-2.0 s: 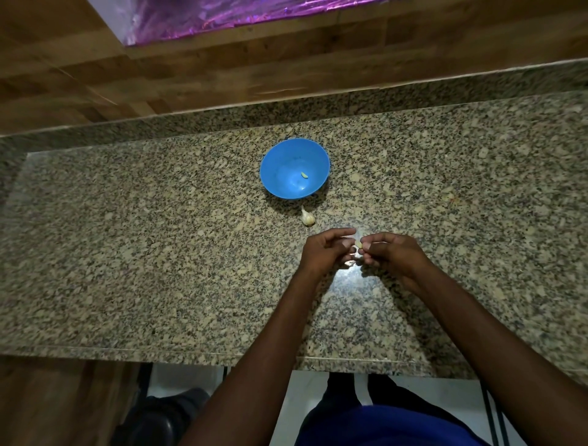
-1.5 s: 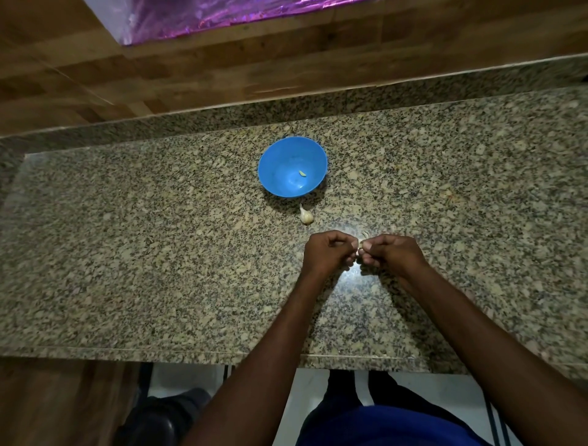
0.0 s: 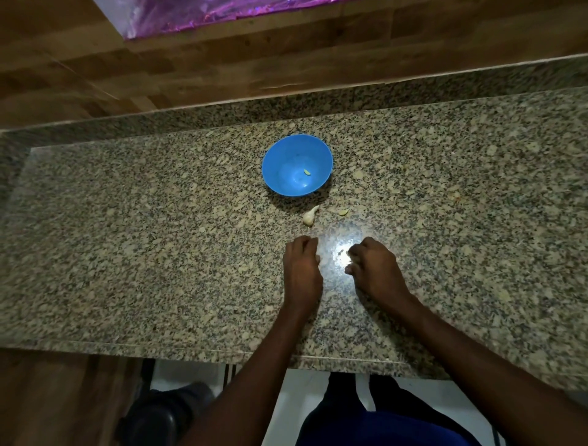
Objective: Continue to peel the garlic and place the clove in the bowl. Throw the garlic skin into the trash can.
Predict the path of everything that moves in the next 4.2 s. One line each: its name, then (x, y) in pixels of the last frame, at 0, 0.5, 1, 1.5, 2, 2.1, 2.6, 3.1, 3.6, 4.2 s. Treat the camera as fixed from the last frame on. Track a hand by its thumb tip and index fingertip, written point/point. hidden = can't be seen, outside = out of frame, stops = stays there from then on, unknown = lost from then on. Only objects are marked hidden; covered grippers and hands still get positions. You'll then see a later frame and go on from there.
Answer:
papery garlic skin scraps: hidden (359, 259) (376, 266) (373, 268) (383, 263) (383, 262) (292, 308) outside outside outside
left hand: (311, 261)/(314, 241) (341, 261)/(339, 244) (336, 272)/(342, 270) (335, 275)/(340, 274) (339, 250)/(347, 248) (350, 252)/(356, 250) (270, 328)/(268, 323) outside outside outside
right hand: (350, 269)/(356, 265) (365, 261)/(363, 267) (380, 265)/(375, 265) (376, 268)/(375, 272) (390, 267)/(386, 268) (385, 265)/(385, 267) (294, 310)/(294, 307) outside outside outside

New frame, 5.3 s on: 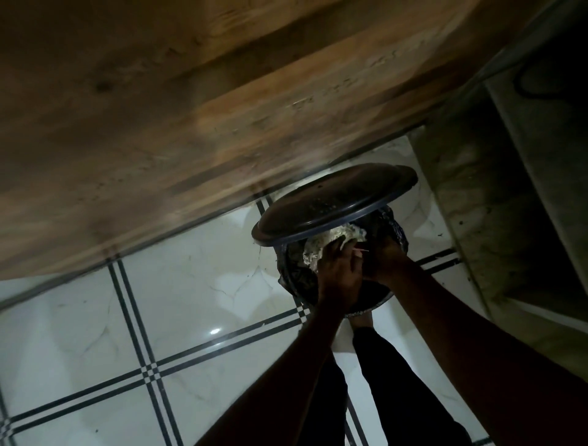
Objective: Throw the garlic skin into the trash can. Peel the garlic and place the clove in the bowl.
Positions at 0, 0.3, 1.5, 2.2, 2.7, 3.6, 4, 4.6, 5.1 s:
left hand: (351, 251)/(347, 246) (346, 262)/(338, 262) unknown
right hand: (369, 239)/(361, 242) (392, 241)/(372, 249) unknown

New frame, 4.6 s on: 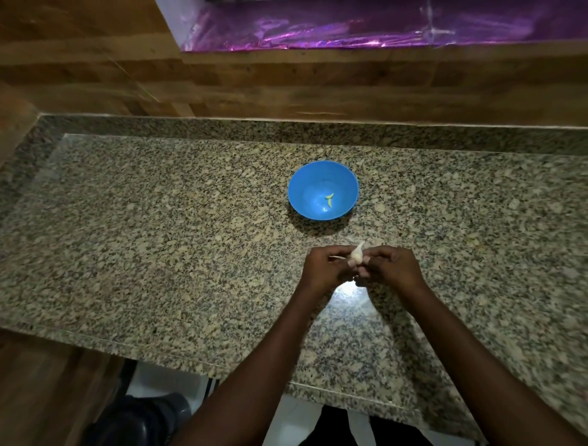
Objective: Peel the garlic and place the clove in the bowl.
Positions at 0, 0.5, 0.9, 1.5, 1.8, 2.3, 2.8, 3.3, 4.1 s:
white garlic bulb: (356, 256) (364, 256) (367, 260) (364, 258) (353, 264) (359, 267) stops
small garlic clove: hidden hidden hidden (377, 268) (387, 280) hidden hidden hidden (396, 293)
left hand: (351, 265)/(353, 254) (359, 265)/(359, 255) (365, 268)/(363, 258) (363, 263)/(362, 259) (358, 268)/(352, 263) (370, 297)/(376, 286) (367, 291)/(373, 278) (365, 294)/(373, 280) (391, 291)/(393, 295)
right hand: (365, 262)/(362, 261) (371, 263)/(367, 259) (373, 269)/(368, 265) (378, 271)/(372, 270) (388, 282)/(387, 284) (398, 293)/(393, 296) (389, 290)/(389, 291) (397, 284)/(394, 282) (400, 294)/(400, 296)

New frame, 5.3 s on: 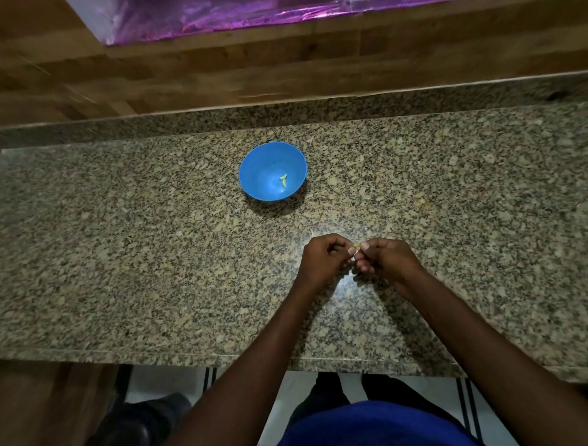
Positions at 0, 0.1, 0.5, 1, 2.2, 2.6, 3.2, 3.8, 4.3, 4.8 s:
small garlic clove: (356, 248) (357, 249) (358, 252) (356, 253) (357, 249) (355, 250) (360, 251) (355, 247) (346, 247) (344, 238)
left hand: (351, 249)/(351, 250) (352, 251)/(351, 252) (353, 255)/(355, 250) (349, 250)/(351, 255) (351, 249)/(355, 251) (353, 253)/(355, 257) (354, 250)/(356, 248) (349, 247)/(352, 244) (346, 245)/(345, 251) (337, 219)/(341, 224)
right hand: (361, 247)/(358, 253) (361, 248)/(357, 255) (359, 252)/(357, 262) (362, 258)/(361, 260) (361, 255)/(356, 257) (360, 256)/(356, 259) (362, 257)/(361, 258) (362, 250)/(359, 255) (360, 256)/(362, 261) (374, 258)/(368, 268)

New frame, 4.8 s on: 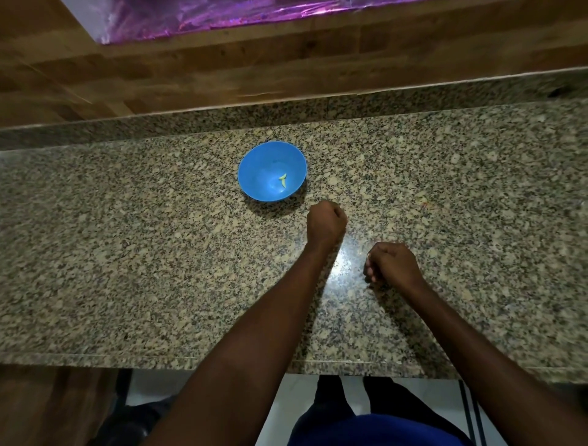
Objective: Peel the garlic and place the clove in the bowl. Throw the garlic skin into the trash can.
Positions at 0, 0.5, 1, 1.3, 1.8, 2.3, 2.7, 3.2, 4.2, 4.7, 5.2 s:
thin garlic skin scraps: (366, 260) (372, 263) (375, 273) (377, 283) (386, 303) (385, 301) (279, 339) outside outside hidden hidden
left hand: (338, 219)/(342, 224) (343, 250)/(350, 249) (336, 298)/(343, 289) (338, 281)/(343, 287) (364, 281)/(368, 265) (348, 292)/(351, 295) (258, 347)/(263, 345) outside outside outside outside
right hand: (376, 259)/(370, 269) (376, 262)/(374, 270) (382, 274)/(375, 281) (384, 287)/(378, 292) (393, 304)/(391, 312) (389, 301)/(387, 304) (284, 341)/(285, 342) outside outside outside/(153, 440) outside

